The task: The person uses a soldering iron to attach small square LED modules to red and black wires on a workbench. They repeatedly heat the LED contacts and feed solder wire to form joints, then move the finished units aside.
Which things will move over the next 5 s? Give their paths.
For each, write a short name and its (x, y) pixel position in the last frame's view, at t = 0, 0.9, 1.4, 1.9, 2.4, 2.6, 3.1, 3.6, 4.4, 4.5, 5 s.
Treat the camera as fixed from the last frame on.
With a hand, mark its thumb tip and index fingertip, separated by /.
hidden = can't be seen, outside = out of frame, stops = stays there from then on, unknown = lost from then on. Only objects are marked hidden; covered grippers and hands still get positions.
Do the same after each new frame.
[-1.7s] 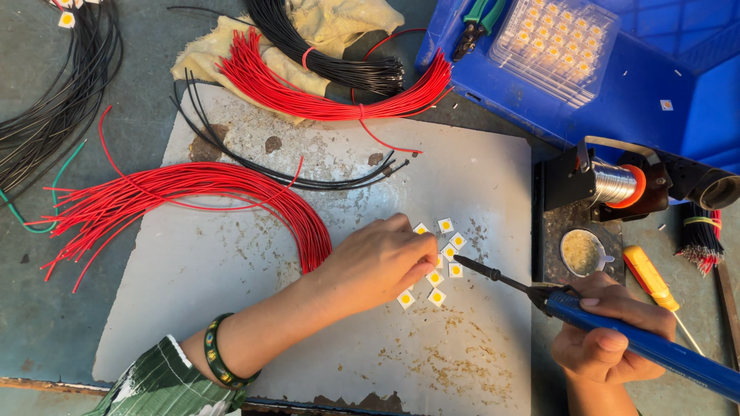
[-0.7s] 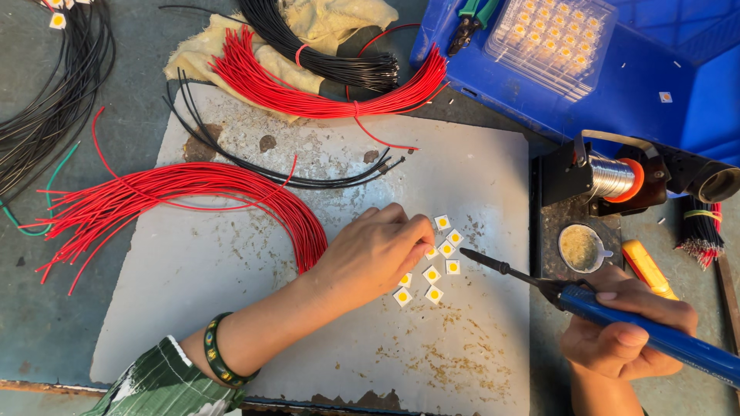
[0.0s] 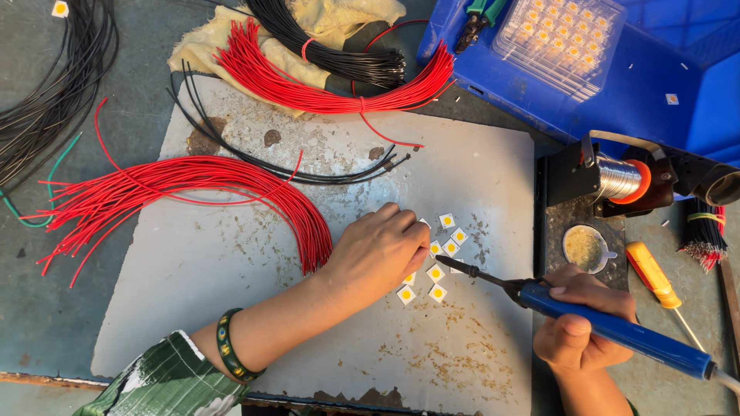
blue soldering iron: (578, 317) (569, 313) (599, 314) (599, 327) (585, 326) (583, 326) (584, 336) (595, 336) (578, 330) (575, 330) (563, 331)
short piece of solder wire: hidden hidden (414, 235) hidden hidden hidden hidden hidden (424, 265) stops
left hand: (422, 254)/(416, 246) (423, 255)/(416, 246) (419, 243)/(412, 238) (436, 272)/(428, 266) (434, 271)/(429, 265) (436, 270)/(429, 265) (436, 271)/(429, 262) (434, 266)/(429, 259) (421, 263)/(419, 260) stops
right hand: (575, 325)/(580, 294) (569, 325)/(572, 292) (610, 331)/(611, 297) (606, 337)/(603, 306) (590, 334)/(587, 305) (588, 334)/(585, 305) (589, 352)/(589, 322) (607, 356)/(617, 327) (583, 344)/(585, 311) (579, 343)/(579, 310) (569, 342)/(567, 310)

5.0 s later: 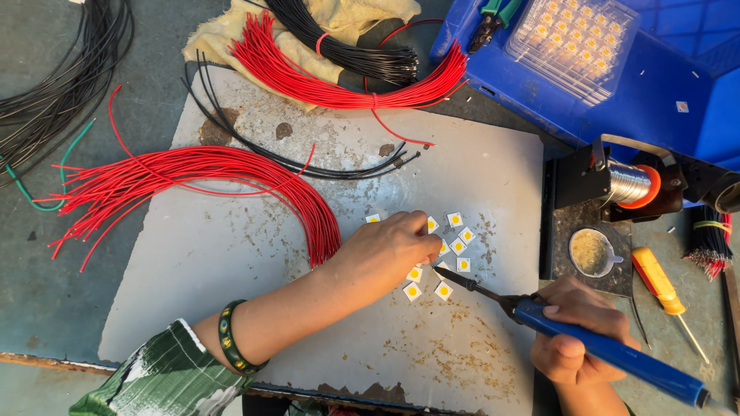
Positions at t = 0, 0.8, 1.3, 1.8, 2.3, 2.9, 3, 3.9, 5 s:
blue soldering iron: (567, 333) (578, 333) (565, 331) (595, 326) (563, 308) (564, 313) (563, 313) (583, 315) (598, 317)
short piece of solder wire: (429, 265) hidden hidden hidden (425, 247) (424, 251) (424, 250) hidden hidden
left hand: (428, 261)/(428, 257) (408, 242)/(415, 237) (411, 236)/(417, 230) (416, 230)/(415, 223) (415, 242)/(417, 239) (416, 245)/(417, 245) (416, 245)/(416, 245) (406, 239)/(403, 236) (413, 244)/(418, 235)
right hand: (572, 344)/(570, 312) (584, 349)/(585, 318) (560, 339)/(562, 306) (598, 341)/(604, 303) (565, 317)/(568, 288) (562, 320)/(567, 291) (562, 322)/(566, 291) (588, 331)/(592, 297) (620, 337)/(624, 301)

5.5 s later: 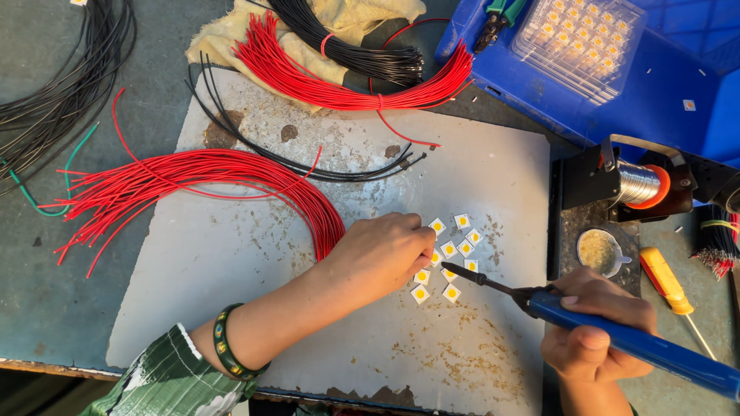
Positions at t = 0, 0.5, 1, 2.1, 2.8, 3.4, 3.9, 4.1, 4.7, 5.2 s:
blue soldering iron: (587, 325) (573, 323) (588, 326) (623, 328) (607, 361) (598, 364) (592, 373) (603, 373) (596, 370) (624, 360)
left hand: (429, 263)/(421, 253) (429, 263)/(423, 250) (426, 249)/(418, 243) (433, 267)/(430, 262) (437, 278)/(437, 270) (438, 277)/(437, 269) (439, 276)/(438, 268) (441, 275)/(439, 268) (441, 273)/(440, 266) (434, 283)/(429, 274)
right hand: (599, 339)/(596, 305) (575, 329)/(573, 299) (597, 347)/(603, 314) (649, 338)/(637, 305) (626, 376)/(615, 343) (616, 382)/(612, 346) (606, 389)/(603, 351) (620, 392)/(617, 355) (609, 386)/(608, 350) (650, 379)/(649, 350)

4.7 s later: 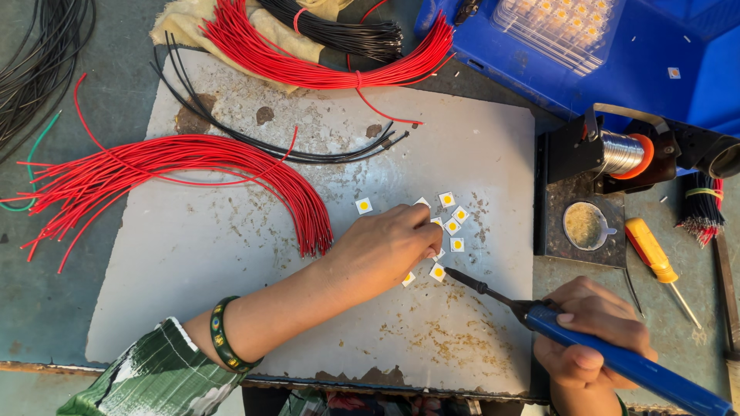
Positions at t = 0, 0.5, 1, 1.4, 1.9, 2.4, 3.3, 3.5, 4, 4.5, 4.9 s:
blue soldering iron: (583, 342) (610, 331) (603, 335) (589, 351) (579, 353) (576, 354) (606, 317) (599, 306) (564, 308) (564, 312) (558, 315)
left hand: (429, 255)/(428, 248) (423, 265)/(417, 256) (423, 266)/(417, 258) (427, 272)/(419, 265) (424, 272)/(420, 263) (427, 269)/(423, 261) (413, 241)/(407, 235) (410, 244)/(404, 242) (411, 242)/(411, 239) (415, 243)/(414, 237) (406, 242)/(411, 234)
right hand: (595, 357)/(595, 322) (635, 348)/(635, 320) (627, 352)/(619, 320) (601, 371)/(587, 326) (589, 367)/(575, 325) (586, 376)/(575, 328) (643, 334)/(641, 312) (623, 323)/(616, 287) (572, 320)/(572, 285) (570, 328)/(572, 291) (560, 328)/(564, 293)

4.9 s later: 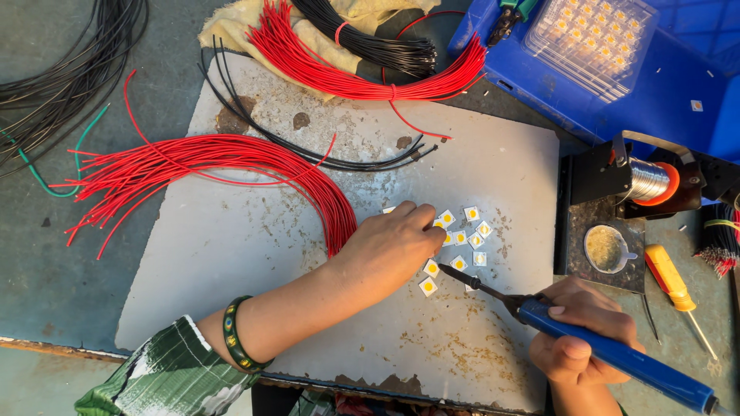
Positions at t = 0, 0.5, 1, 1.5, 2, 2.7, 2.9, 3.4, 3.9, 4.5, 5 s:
blue soldering iron: (575, 335) (597, 336) (592, 340) (574, 338) (589, 338) (601, 336) (596, 345) (584, 354) (574, 361) (610, 351) (592, 356)
white square LED module with yellow center: (431, 268) (431, 268) (439, 267) (450, 258) stops
left hand: (423, 252)/(428, 245) (401, 251)/(402, 246) (429, 266)/(422, 258) (426, 266)/(419, 257) (423, 259)/(419, 256) (421, 271)/(416, 263) (424, 276)/(421, 273) (425, 276)/(428, 273) (422, 276)/(427, 273) (412, 266)/(416, 262) (433, 279)/(431, 272)
right hand: (578, 348)/(581, 313) (612, 354)/(613, 322) (609, 356)/(608, 323) (581, 352)/(576, 317) (605, 355)/(605, 322) (628, 354)/(621, 322) (613, 362)/(605, 323) (597, 375)/(589, 333) (583, 377)/(571, 332) (638, 370)/(632, 335) (609, 379)/(598, 334)

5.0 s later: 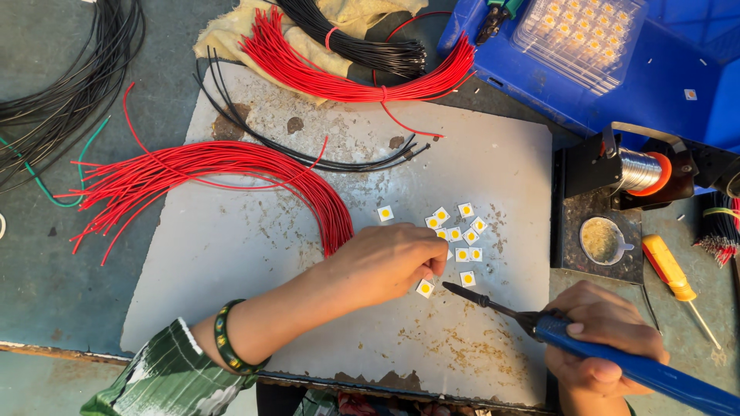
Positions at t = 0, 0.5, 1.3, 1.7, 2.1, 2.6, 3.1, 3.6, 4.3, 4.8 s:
blue soldering iron: (592, 349) (577, 352) (597, 346) (603, 346) (610, 345) (635, 331) (645, 332) (592, 339) (577, 333) (569, 333)
short piece of solder wire: hidden (431, 280) hidden hidden hidden (400, 306) (403, 308) hidden hidden hidden
white square LED module with yellow center: (424, 288) (424, 288) (424, 288) (424, 288) (424, 288) (428, 289) (434, 277) (435, 263) stops
left hand: (432, 278)/(430, 271) (426, 279)/(428, 274) (423, 259)/(427, 259) (401, 287)/(404, 290) (406, 281)/(443, 270) (388, 305)/(409, 299) (390, 301)/(414, 286) (428, 266)/(431, 253) stops
right hand: (609, 371)/(598, 327) (585, 366)/(573, 324) (621, 366)/(617, 325) (626, 369)/(618, 326) (638, 362)/(632, 325) (674, 339)/(665, 325) (684, 336)/(665, 319) (606, 354)/(605, 321) (584, 344)/(585, 317) (578, 346)/(577, 313)

